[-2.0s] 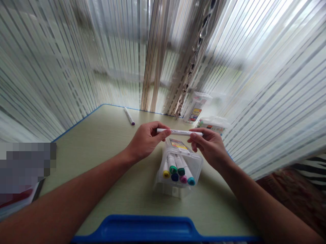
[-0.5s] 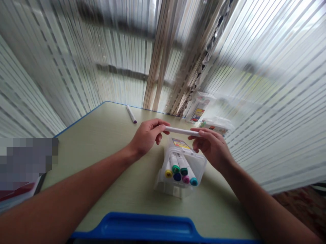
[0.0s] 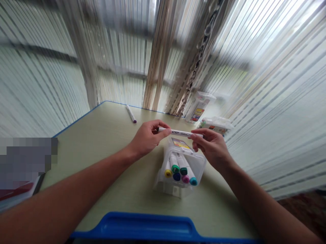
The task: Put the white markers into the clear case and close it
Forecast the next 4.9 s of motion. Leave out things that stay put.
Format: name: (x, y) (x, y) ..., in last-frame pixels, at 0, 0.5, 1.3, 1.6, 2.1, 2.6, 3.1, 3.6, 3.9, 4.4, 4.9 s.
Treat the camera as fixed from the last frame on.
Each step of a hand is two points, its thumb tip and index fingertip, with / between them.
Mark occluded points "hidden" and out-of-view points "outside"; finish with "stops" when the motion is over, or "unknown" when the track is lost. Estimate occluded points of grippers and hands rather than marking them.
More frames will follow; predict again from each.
white marker with black ends: (180, 133) (182, 129) (180, 130) (180, 131) (182, 132) (182, 126) (183, 133) (184, 127) (183, 131) (182, 129) (183, 133)
left hand: (173, 131)/(170, 132) (168, 126)/(170, 126) (169, 127)/(171, 128) (170, 128)/(171, 129) (174, 133)/(171, 129) (166, 124)/(169, 121) (177, 136)/(171, 133) (167, 122)/(170, 123) (176, 132)/(172, 130) (172, 124)/(170, 126) (175, 132)/(171, 133)
right hand: (191, 137)/(191, 133) (200, 130)/(194, 129) (198, 130)/(193, 130) (197, 131)/(192, 131) (193, 135)/(193, 134) (203, 128)/(195, 126) (194, 135)/(194, 133) (204, 127)/(196, 126) (195, 133)/(194, 132) (200, 129)/(195, 128) (195, 133)/(196, 133)

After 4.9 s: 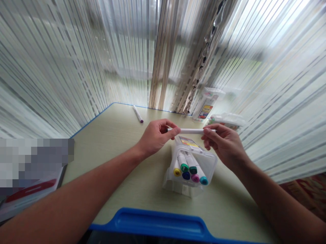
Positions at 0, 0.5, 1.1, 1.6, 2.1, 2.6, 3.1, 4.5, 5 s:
left hand: (182, 131)/(178, 131) (174, 121)/(177, 122) (183, 132)/(178, 130) (172, 123)/(177, 123) (178, 126)/(178, 127) (172, 125)/(177, 124) (176, 127)/(177, 128) (179, 126)/(178, 128) (172, 124)/(177, 125)
right hand: (204, 131)/(204, 131) (212, 123)/(204, 125) (203, 133)/(204, 131) (210, 126)/(205, 124) (207, 127)/(204, 128) (210, 127)/(204, 126) (206, 129)/(204, 130) (205, 130)/(204, 129) (210, 126)/(203, 127)

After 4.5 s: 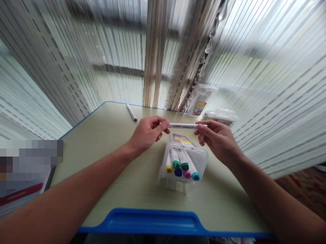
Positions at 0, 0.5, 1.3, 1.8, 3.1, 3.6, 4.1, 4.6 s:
left hand: (172, 123)/(171, 125) (165, 121)/(170, 123) (168, 124)/(171, 125) (170, 126)/(171, 126) (176, 129)/(171, 127) (162, 120)/(168, 119) (176, 130)/(171, 128) (165, 120)/(169, 119)
right hand: (198, 126)/(197, 125) (203, 122)/(196, 124) (196, 125)/(194, 127) (193, 129)/(194, 128) (196, 129)/(197, 129) (203, 122)/(197, 122) (195, 130)/(198, 128) (203, 123)/(196, 121)

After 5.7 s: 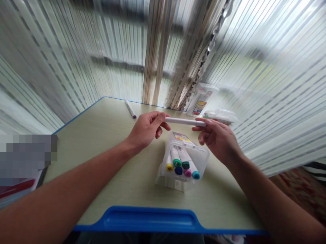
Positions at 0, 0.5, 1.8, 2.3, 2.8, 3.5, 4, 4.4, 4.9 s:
white marker with black ends: (184, 121) (183, 125) (184, 122) (184, 126) (184, 125) (187, 126) (184, 125) (185, 124) (184, 129)
left hand: (168, 112)/(171, 118) (178, 126)/(172, 124) (178, 125)/(175, 120) (183, 133)/(179, 123) (169, 127)/(168, 124) (171, 128)/(167, 126) (176, 127)/(172, 123) (169, 127)/(168, 123) (170, 129)/(167, 128)
right hand: (205, 121)/(196, 121) (197, 126)/(195, 125) (200, 123)/(198, 123) (194, 128)/(191, 126) (199, 126)/(200, 123) (200, 132)/(200, 124) (198, 128)/(195, 125) (200, 127)/(201, 123) (195, 136)/(196, 130)

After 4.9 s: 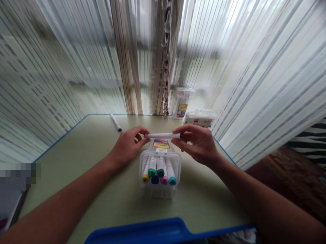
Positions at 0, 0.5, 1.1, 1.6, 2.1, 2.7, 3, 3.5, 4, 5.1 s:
white marker with black ends: (164, 136) (165, 130) (165, 128) (165, 129) (163, 129) (160, 128) (157, 131) (203, 163) (188, 197) (167, 167)
left hand: (152, 138)/(150, 137) (150, 134)/(149, 131) (147, 130)/(149, 129) (147, 132)/(148, 131) (147, 131)/(147, 131) (140, 124)/(142, 126) (132, 127)/(136, 129) (119, 122)/(133, 125) (126, 124)/(136, 127) (134, 127)/(139, 128)
right hand: (172, 142)/(173, 135) (179, 129)/(180, 127) (179, 131)/(177, 126) (176, 134)/(176, 127) (177, 134)/(176, 128) (176, 136)/(176, 128) (177, 140)/(175, 130) (241, 185)/(252, 176) (202, 240)/(184, 236) (190, 113)/(191, 130)

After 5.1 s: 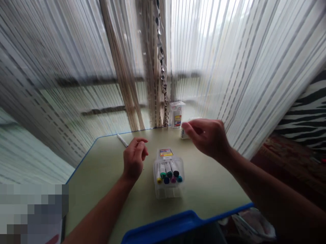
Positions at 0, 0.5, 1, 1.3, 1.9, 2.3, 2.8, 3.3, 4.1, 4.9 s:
white marker with purple ends: (123, 140) (123, 140) (123, 140) (123, 142) (149, 143) (166, 142) (162, 142) (170, 136) (164, 142) (165, 141)
left hand: (144, 143)/(147, 143) (150, 147)/(151, 150) (139, 148)/(133, 145) (138, 149)/(130, 149) (142, 150)/(142, 142) (157, 150)/(157, 142) (156, 145)/(157, 144) (157, 146)/(159, 142) (157, 143)/(157, 142) (159, 145)/(157, 143)
right hand: (183, 127)/(187, 138) (177, 138)/(176, 141) (175, 140)/(173, 142) (175, 141)/(173, 143) (173, 141)/(172, 143) (175, 132)/(173, 135) (173, 137)/(173, 138) (174, 133)/(171, 132) (170, 145)/(167, 144) (172, 141)/(171, 137)

